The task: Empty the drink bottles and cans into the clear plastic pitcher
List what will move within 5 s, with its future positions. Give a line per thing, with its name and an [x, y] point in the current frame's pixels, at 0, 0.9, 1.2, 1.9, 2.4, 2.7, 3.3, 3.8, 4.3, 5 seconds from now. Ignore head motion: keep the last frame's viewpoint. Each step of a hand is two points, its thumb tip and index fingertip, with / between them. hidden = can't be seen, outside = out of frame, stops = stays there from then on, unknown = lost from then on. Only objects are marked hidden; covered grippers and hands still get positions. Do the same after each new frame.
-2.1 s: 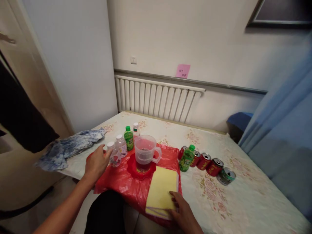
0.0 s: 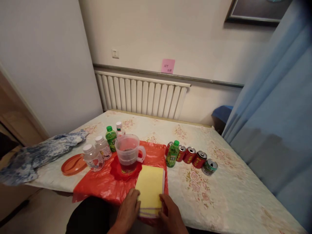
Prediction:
green tea bottle: [173, 154] [173, 154] [173, 154] [173, 154] [172, 157] [168, 170] [162, 187] [155, 187] [152, 186] [152, 147]
green bottle cap: [176, 143] [176, 143] [176, 143] [176, 143] [174, 146] [164, 159] [152, 181] [141, 184] [137, 183] [122, 198]
left hand: [136, 203]/[141, 197] [136, 202]/[141, 197] [136, 203]/[141, 198] [136, 203]/[140, 198] [137, 200]/[141, 196] [150, 181]/[151, 166] [152, 183]/[156, 178] [145, 185]/[150, 172] [140, 185]/[144, 178] [133, 196]/[134, 196]
right hand: [164, 216]/[159, 196] [170, 174]/[174, 165] [170, 166]/[177, 159] [169, 157]/[175, 154] [169, 161]/[172, 158] [168, 178]/[167, 164] [165, 194]/[161, 183] [160, 193]/[156, 185] [158, 192]/[152, 184] [159, 151]/[155, 140]

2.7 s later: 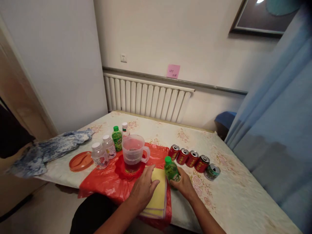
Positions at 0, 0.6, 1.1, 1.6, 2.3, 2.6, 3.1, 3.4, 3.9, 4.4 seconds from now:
green tea bottle: [172, 172] [167, 187] [159, 186] [156, 186] [156, 147] [154, 141] [152, 136] stops
green bottle cap: [168, 160] [159, 178] [149, 181] [145, 180] [131, 193] [128, 195] [126, 196] [127, 197] [126, 195] [125, 192]
left hand: [155, 180]/[155, 166] [157, 182]/[160, 178] [151, 183]/[155, 172] [146, 183]/[149, 177] [138, 193]/[140, 193] [134, 196]/[136, 196] [134, 197]/[136, 196] [134, 198]/[136, 195] [132, 197]/[136, 192] [131, 194]/[135, 189]
right hand: [171, 178]/[171, 166] [168, 194]/[165, 183] [164, 192]/[160, 184] [162, 192]/[157, 183] [163, 152]/[160, 141] [162, 141]/[157, 135] [155, 135]/[151, 131] [150, 137]/[149, 131] [148, 135]/[146, 131] [150, 138]/[148, 131]

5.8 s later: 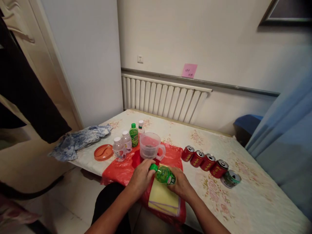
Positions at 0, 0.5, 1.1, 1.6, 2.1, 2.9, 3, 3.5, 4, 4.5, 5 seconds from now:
green tea bottle: [164, 175] [153, 180] [112, 160] [112, 158] stops
green bottle cap: [153, 168] [141, 168] [108, 148] [108, 146] [110, 145] stops
teal drink can: [231, 179] [231, 179] [231, 179] [231, 179] [231, 179] [231, 179] [231, 179] [231, 179] [233, 177] [208, 166] [170, 137]
left hand: [152, 170]/[157, 165] [143, 171]/[147, 168] [109, 151]/[112, 147] [111, 149]/[110, 140] [113, 167]/[108, 160] [133, 178]/[132, 173] [145, 183]/[145, 178] [166, 179]/[167, 175] [166, 180]/[166, 176] [165, 180]/[167, 176] [163, 184]/[165, 178]
right hand: [169, 183]/[165, 172] [160, 191]/[161, 168] [168, 197]/[166, 181] [168, 202]/[166, 186] [168, 203]/[167, 189] [185, 194]/[183, 182] [194, 192]/[192, 181] [233, 183]/[241, 177] [230, 179]/[232, 172] [205, 171]/[208, 159] [172, 142]/[170, 131]

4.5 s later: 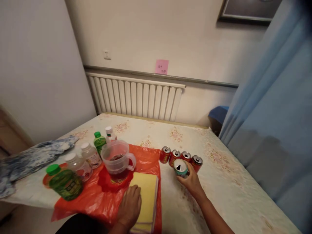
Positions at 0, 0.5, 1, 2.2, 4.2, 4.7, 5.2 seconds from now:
teal drink can: [181, 169] [139, 145] [130, 144] [127, 144] hidden hidden [123, 143]
right hand: [178, 175]/[181, 161] [140, 151]/[136, 138] [131, 143]/[125, 138] [124, 145]/[117, 142] unknown

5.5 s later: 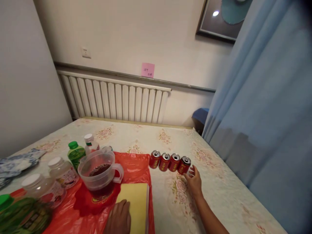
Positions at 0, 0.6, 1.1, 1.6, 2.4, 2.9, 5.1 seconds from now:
red can with dark rim: [184, 165] [184, 171] [149, 164] [114, 155] [106, 156] [106, 156] [116, 154]
left hand: [125, 212]/[129, 203] [124, 212]/[129, 203] [124, 217]/[129, 205] [126, 217]/[130, 206] [126, 218]/[130, 209] [126, 218]/[130, 210] [123, 216]/[129, 205]
right hand: [184, 172]/[189, 166] [180, 174]/[184, 169] [149, 170]/[149, 156] [122, 154]/[112, 145] [112, 152]/[103, 149] [110, 153]/[101, 150] [138, 169]/[139, 162]

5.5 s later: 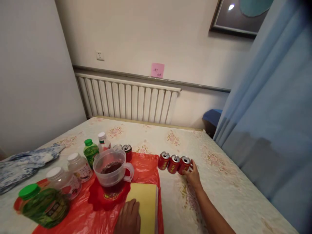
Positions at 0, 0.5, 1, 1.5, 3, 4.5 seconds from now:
red drink can: [184, 165] [185, 169] [141, 154] [116, 156] [114, 158] [113, 159]
left hand: [133, 212]/[139, 203] [133, 213]/[138, 204] [137, 215]/[140, 205] [137, 217]/[140, 208] stops
right hand: [184, 169]/[189, 161] [181, 172]/[186, 164] [145, 160]/[144, 146] [125, 154]/[117, 148] [122, 154]/[113, 151] [121, 155]/[113, 152]

